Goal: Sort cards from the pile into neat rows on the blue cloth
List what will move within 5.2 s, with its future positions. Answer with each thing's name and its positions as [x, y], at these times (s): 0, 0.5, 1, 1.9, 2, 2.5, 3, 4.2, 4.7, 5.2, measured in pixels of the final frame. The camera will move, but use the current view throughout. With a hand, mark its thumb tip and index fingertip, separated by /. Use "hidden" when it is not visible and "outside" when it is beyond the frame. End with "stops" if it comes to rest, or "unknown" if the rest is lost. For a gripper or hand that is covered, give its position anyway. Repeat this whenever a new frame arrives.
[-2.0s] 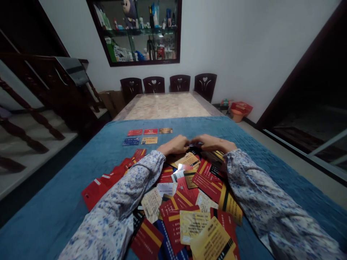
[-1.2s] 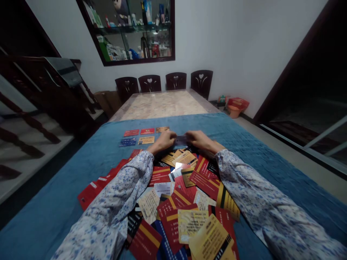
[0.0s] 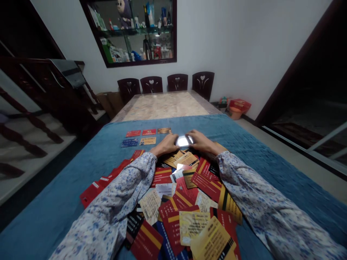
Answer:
pale lavender card: [184, 141] [173, 138] [165, 138] stops
gold card with dark stripes: hidden hidden [221, 148] [221, 148] [221, 148] [221, 148] hidden [215, 148] [211, 148] [210, 147]
left hand: [178, 147]/[178, 141] [169, 145]/[171, 138] [161, 144]/[164, 138] [159, 145]/[161, 141] [160, 145]/[162, 140] [159, 145]/[161, 142] [162, 142]/[168, 139] [204, 149]/[211, 149] [199, 148]/[210, 147] [202, 148]/[207, 150]
right hand: [188, 145]/[184, 138] [179, 144]/[179, 140] [171, 143]/[170, 139] [170, 143]/[170, 141] [170, 143]/[170, 141] [170, 143]/[170, 141] [175, 139]/[171, 136] [220, 146]/[218, 147] [213, 147]/[208, 147] [211, 150]/[206, 146]

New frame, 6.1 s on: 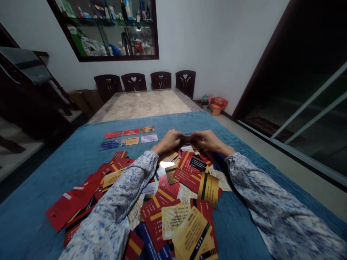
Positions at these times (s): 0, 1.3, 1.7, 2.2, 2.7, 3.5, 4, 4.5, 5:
gold card with dark stripes: [187, 139] [184, 135] [179, 133] [163, 130] [150, 128] [146, 130] [146, 130] [146, 130] [149, 130]
left hand: [178, 139]/[184, 138] [176, 136]/[182, 128] [172, 138]/[176, 132] [158, 137]/[160, 130] [145, 133]/[147, 129] [140, 135]/[142, 134] [141, 135]/[142, 135] [139, 135]/[142, 136] [143, 135]/[148, 133]
right hand: [197, 141]/[190, 140] [193, 141]/[187, 131] [187, 140]/[182, 132] [171, 136]/[169, 132] [159, 131]/[156, 129] [153, 134]/[152, 131] [154, 133]/[151, 131] [154, 132]/[152, 132] [159, 130]/[155, 129]

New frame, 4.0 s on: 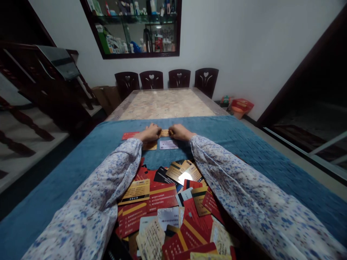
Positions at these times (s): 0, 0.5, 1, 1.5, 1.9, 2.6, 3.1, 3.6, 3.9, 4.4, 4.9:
gold card with black text: [190, 172] [190, 172] [190, 172] [190, 172] [190, 172] [189, 165] [190, 164] [191, 161] [191, 160] [187, 155] [186, 152]
left hand: [158, 138]/[159, 137] [156, 138]/[160, 139] [161, 138]/[166, 136] [170, 148]/[175, 145] [186, 163]/[183, 159] [190, 171]/[185, 163] [188, 167]/[186, 163] [189, 171]/[191, 158] [190, 172]/[190, 155] [186, 163]/[186, 155] [181, 151]/[180, 158]
right hand: [172, 137]/[169, 134] [173, 135]/[170, 134] [180, 135]/[174, 132] [187, 142]/[182, 141] [193, 161]/[189, 157] [192, 165]/[193, 163] [192, 162]/[196, 162] [193, 154]/[194, 156] [193, 152]/[194, 156] [194, 152]/[190, 153] [193, 150]/[191, 152]

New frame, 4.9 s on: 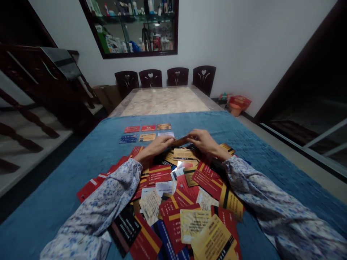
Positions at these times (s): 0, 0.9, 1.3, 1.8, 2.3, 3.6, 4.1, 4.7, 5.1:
gold card with black text: [181, 141] [180, 140] [178, 135] [167, 131] [155, 133] [147, 137] [147, 136] [148, 137] [150, 137]
left hand: [175, 140]/[175, 146] [169, 142]/[174, 140] [168, 136]/[172, 132] [160, 135]/[164, 128] [149, 139]/[153, 129] [140, 142]/[144, 140] [140, 142]/[145, 139] [139, 142]/[144, 142] [144, 141]/[149, 139]
right hand: [187, 139]/[185, 141] [189, 140]/[182, 134] [186, 141]/[180, 131] [178, 134]/[172, 128] [163, 133]/[160, 132] [154, 139]/[154, 137] [154, 140]/[153, 138] [153, 139]/[153, 138] [161, 140]/[158, 138]

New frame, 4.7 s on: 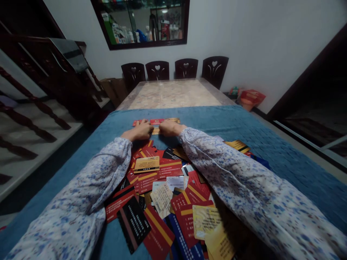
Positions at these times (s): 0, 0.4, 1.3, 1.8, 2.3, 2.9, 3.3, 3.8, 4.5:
gold card with dark stripes: [180, 153] [180, 153] [180, 153] [178, 151] [169, 144] [167, 142] [168, 141] [171, 137] [172, 133]
left hand: [147, 136]/[152, 135] [152, 134]/[157, 133] [178, 149]/[172, 150] [172, 145]/[170, 146] [163, 139]/[159, 142] [162, 140]/[163, 137] [162, 144]/[166, 142] [161, 141]/[163, 143] [163, 140]/[166, 141]
right hand: [161, 133]/[161, 132] [170, 134]/[166, 132] [184, 143]/[181, 144] [182, 144]/[180, 145] [175, 148]/[177, 145] [172, 149]/[174, 143] [176, 141]/[174, 146] [183, 139]/[178, 141] [180, 131]/[178, 133]

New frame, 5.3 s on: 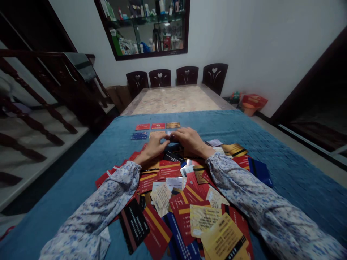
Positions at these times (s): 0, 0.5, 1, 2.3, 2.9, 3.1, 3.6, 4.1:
gold card with dark stripes: [172, 138] [172, 140] [171, 139] [171, 130] [172, 124] stops
left hand: [168, 142]/[171, 141] [163, 144]/[167, 143] [163, 143]/[168, 138] [166, 138]/[170, 128] [167, 128]/[168, 126] [168, 128]/[168, 126] stops
right hand: [174, 138]/[171, 137] [180, 139]/[175, 134] [180, 140]/[174, 136] [180, 135]/[176, 131] [181, 127]/[178, 126] [180, 127]/[178, 126] stops

